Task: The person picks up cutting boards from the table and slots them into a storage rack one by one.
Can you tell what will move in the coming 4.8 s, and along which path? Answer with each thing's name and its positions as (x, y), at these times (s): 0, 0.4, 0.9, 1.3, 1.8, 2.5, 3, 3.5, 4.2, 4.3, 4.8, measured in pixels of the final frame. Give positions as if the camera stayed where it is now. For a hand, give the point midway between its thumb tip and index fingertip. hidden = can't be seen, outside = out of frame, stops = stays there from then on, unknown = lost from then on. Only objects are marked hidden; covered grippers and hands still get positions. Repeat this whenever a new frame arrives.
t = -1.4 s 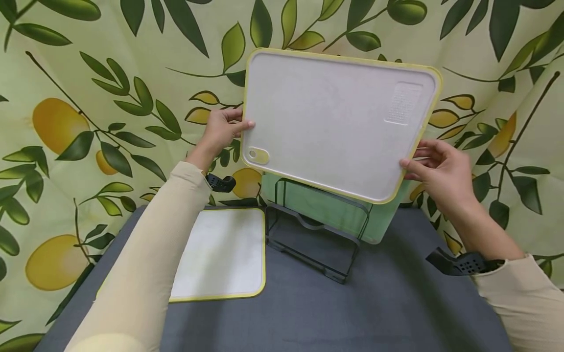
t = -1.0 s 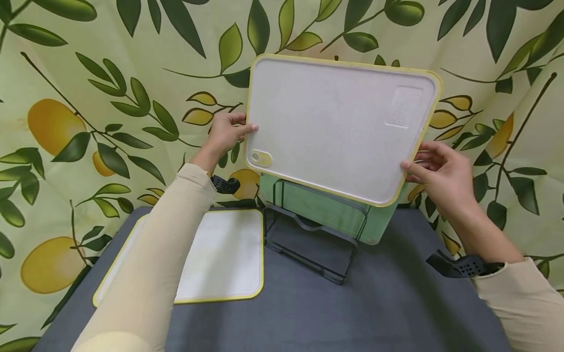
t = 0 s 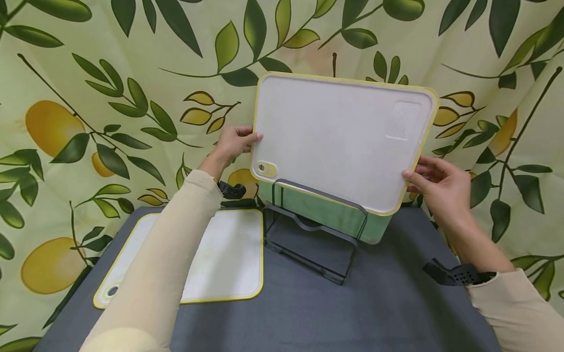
white cutting board with yellow rim: (341, 140) (339, 149) (340, 155) (337, 157) (336, 159) (336, 161) (335, 163) (334, 166) (333, 171) (333, 172) (332, 181)
left hand: (262, 131) (264, 133) (264, 139) (264, 143) (263, 145) (263, 147) (261, 149) (261, 152) (260, 157) (260, 158) (261, 167)
right hand: (414, 165) (417, 169) (414, 177) (410, 180) (407, 183) (405, 186) (405, 189) (404, 192) (401, 200) (400, 200) (397, 211)

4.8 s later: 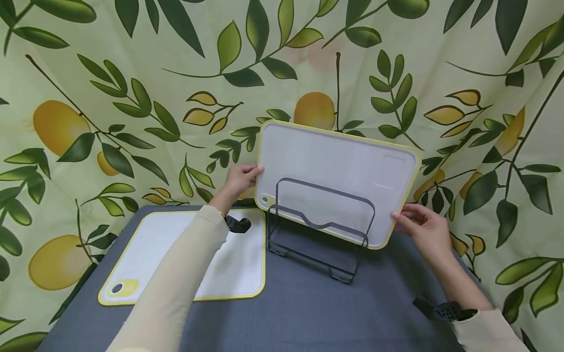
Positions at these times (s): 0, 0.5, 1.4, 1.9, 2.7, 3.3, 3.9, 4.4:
white cutting board with yellow rim: (219, 255) (219, 255) (219, 255) (219, 255) (219, 255) (219, 255) (219, 255) (188, 252)
left hand: (264, 167) (263, 177) (264, 175) (255, 180) (180, 232) (134, 241) (124, 252) (123, 259)
right hand: (401, 211) (396, 220) (396, 221) (404, 220) (326, 235) (270, 244) (259, 240) (258, 244)

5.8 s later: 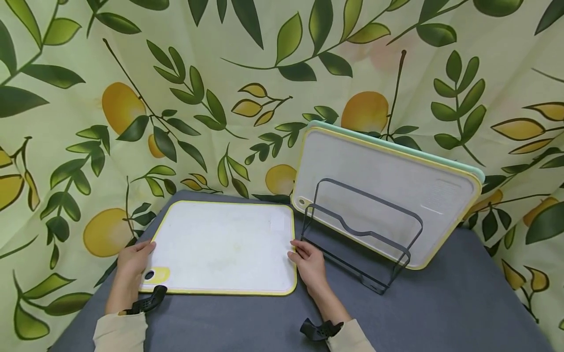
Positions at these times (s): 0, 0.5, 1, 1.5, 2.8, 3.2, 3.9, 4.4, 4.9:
white cutting board with yellow rim: (223, 245) (223, 245) (221, 244) (218, 242) (216, 213) (213, 214) (207, 218) stops
right hand: (292, 249) (295, 249) (293, 249) (293, 244) (300, 224) (299, 223) (296, 225) stops

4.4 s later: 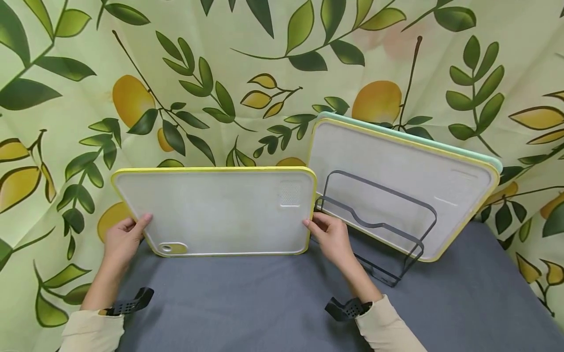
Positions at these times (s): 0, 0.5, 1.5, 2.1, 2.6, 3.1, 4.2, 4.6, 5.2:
white cutting board with yellow rim: (220, 211) (223, 210) (232, 199) (250, 184) (275, 172) (303, 161) (349, 165) (364, 162) (379, 154)
left hand: (147, 219) (149, 216) (158, 197) (171, 177) (191, 160) (215, 146) (251, 147) (264, 142) (273, 130)
right hand: (306, 221) (306, 222) (319, 217) (338, 208) (365, 200) (399, 191) (452, 197) (474, 198) (491, 196)

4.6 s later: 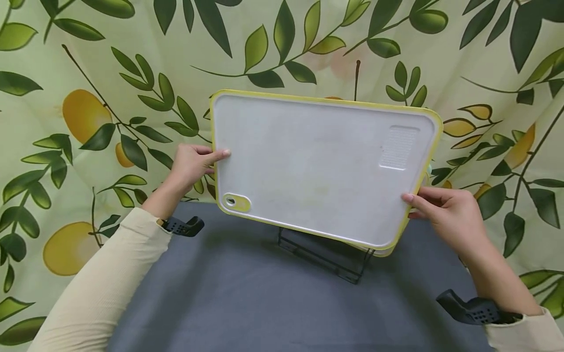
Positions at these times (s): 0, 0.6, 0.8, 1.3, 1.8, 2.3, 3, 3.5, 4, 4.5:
white cutting board with yellow rim: (319, 168) (332, 160) (336, 156) (347, 148) (354, 152) (355, 158) (353, 166) (348, 172) (346, 180) (344, 187)
left hand: (227, 153) (235, 141) (237, 138) (248, 131) (255, 133) (260, 136) (262, 145) (261, 150) (262, 157) (262, 164)
right hand: (410, 194) (422, 192) (424, 190) (433, 184) (438, 188) (438, 192) (435, 201) (431, 206) (427, 214) (424, 221)

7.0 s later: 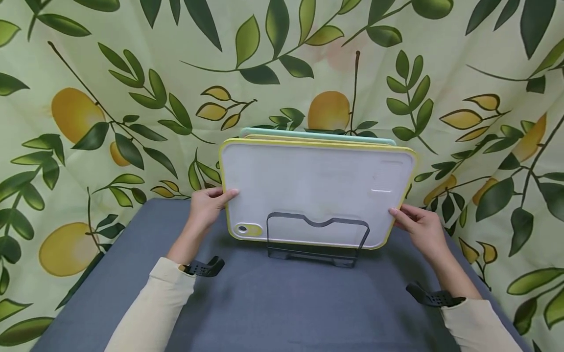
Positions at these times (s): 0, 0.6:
white cutting board with yellow rim: (318, 140) (300, 135)
white cutting board with yellow rim: (316, 193) (299, 187)
mint green cutting board: (318, 134) (300, 130)
black wire storage rack: (316, 240) (301, 232)
left hand: (235, 190) (221, 187)
right hand: (397, 207) (377, 198)

